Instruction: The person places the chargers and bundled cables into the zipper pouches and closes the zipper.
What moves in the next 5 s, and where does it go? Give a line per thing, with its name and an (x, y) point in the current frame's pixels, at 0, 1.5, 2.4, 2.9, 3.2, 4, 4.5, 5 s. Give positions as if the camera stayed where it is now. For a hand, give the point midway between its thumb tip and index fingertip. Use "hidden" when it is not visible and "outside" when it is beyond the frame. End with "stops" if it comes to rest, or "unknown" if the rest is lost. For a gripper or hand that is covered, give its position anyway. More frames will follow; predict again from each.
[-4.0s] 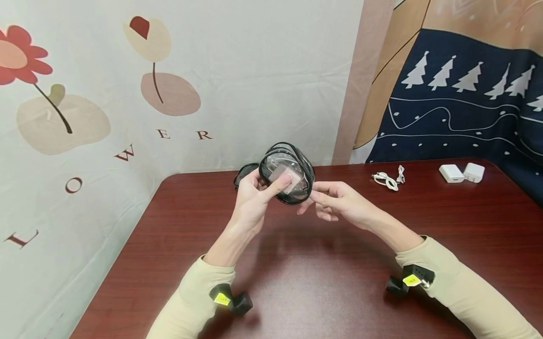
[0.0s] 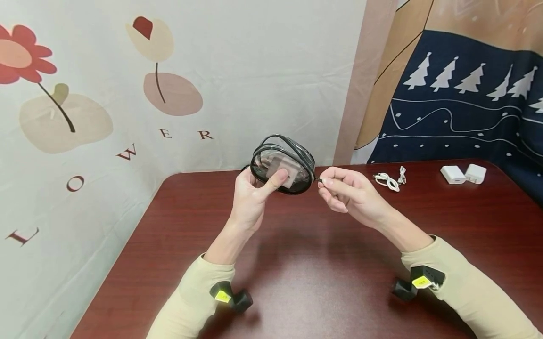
clear black-rimmed zipper pouch with charger: (283, 166) (297, 178) (305, 188) (305, 191) (307, 196) (310, 196) (304, 184) (302, 186)
left hand: (278, 167) (294, 180) (301, 190) (301, 193) (304, 197) (303, 198) (295, 183) (294, 185)
right hand: (317, 187) (325, 182) (326, 182) (325, 184) (325, 186) (328, 183) stops

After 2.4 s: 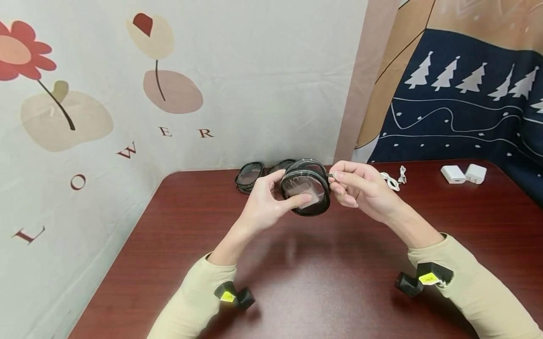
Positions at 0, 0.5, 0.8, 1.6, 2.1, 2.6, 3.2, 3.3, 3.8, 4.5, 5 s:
left hand: (302, 190) (302, 192) (304, 197) (303, 198) (296, 182) (294, 184) (297, 190) (298, 191) (296, 192) (293, 194) (290, 197)
right hand: (327, 181) (326, 183) (326, 185) (329, 182) (332, 178) (330, 180) (329, 183) (329, 184) (327, 187) (322, 193) (318, 198)

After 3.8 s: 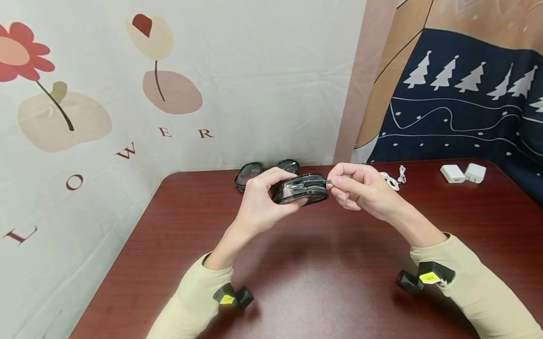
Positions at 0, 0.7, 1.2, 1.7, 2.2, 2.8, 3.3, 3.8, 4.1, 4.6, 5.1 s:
clear black-rimmed zipper pouch with charger: (300, 189) (298, 193) (300, 196) (300, 198) (301, 199) (304, 191) (307, 187) (314, 180) (318, 177) (320, 177) (323, 173)
left hand: (295, 191) (292, 194) (289, 196) (287, 198) (287, 197) (294, 192) (299, 187) (310, 182) (314, 179) (312, 173) (311, 166)
right hand: (325, 186) (321, 192) (317, 197) (313, 201) (310, 202) (320, 187) (324, 181) (331, 174) (335, 169) (338, 164) (339, 157)

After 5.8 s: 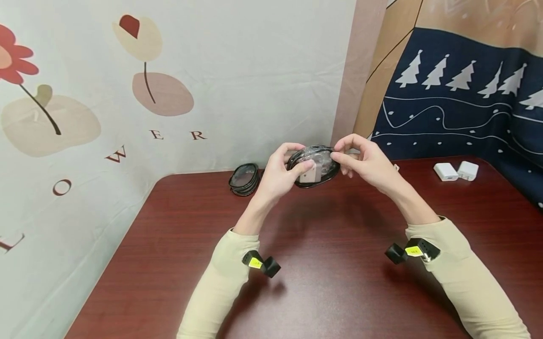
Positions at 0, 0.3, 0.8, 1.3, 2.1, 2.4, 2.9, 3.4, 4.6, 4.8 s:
left hand: (303, 156) (305, 151) (301, 154) (298, 162) (296, 170) (295, 173) (297, 174) (299, 174) (286, 166) (281, 166)
right hand: (327, 155) (329, 156) (333, 154) (329, 154) (329, 158) (328, 161) (323, 166) (321, 168) (351, 153) (355, 152)

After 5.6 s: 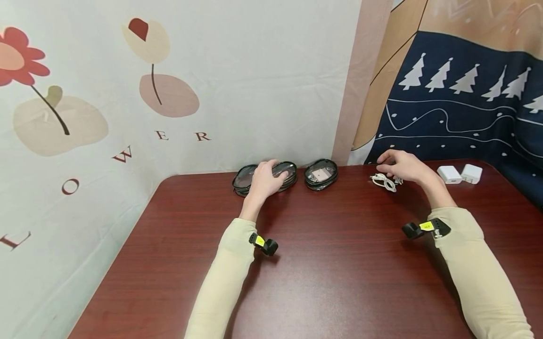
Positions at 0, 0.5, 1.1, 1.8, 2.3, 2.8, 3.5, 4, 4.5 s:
clear black-rimmed zipper pouch: (282, 175) (281, 175) (281, 177) (282, 178) (285, 175) (288, 174) (287, 175) (289, 177) (295, 178)
coiled white cable: (384, 183) (384, 183) (384, 185) (382, 187) (379, 178) (376, 167) (368, 161) (359, 156) (350, 159)
left hand: (275, 166) (276, 169) (275, 174) (276, 175) (280, 171) (280, 174) (276, 176) (276, 178) (283, 171)
right hand: (371, 166) (376, 176) (376, 182) (375, 186) (372, 175) (370, 163) (364, 157) (355, 153) (345, 153)

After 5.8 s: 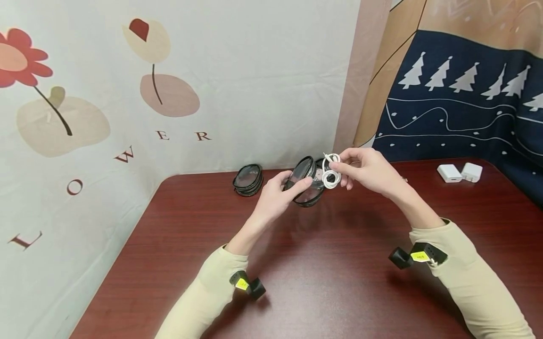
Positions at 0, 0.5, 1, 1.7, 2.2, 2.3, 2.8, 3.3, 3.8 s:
coiled white cable: (332, 172) (327, 178) (326, 180) (322, 189) (320, 193) stops
right hand: (326, 170) (320, 175) (319, 176) (317, 183) (316, 184) (316, 184) (318, 184) (317, 181) (323, 175)

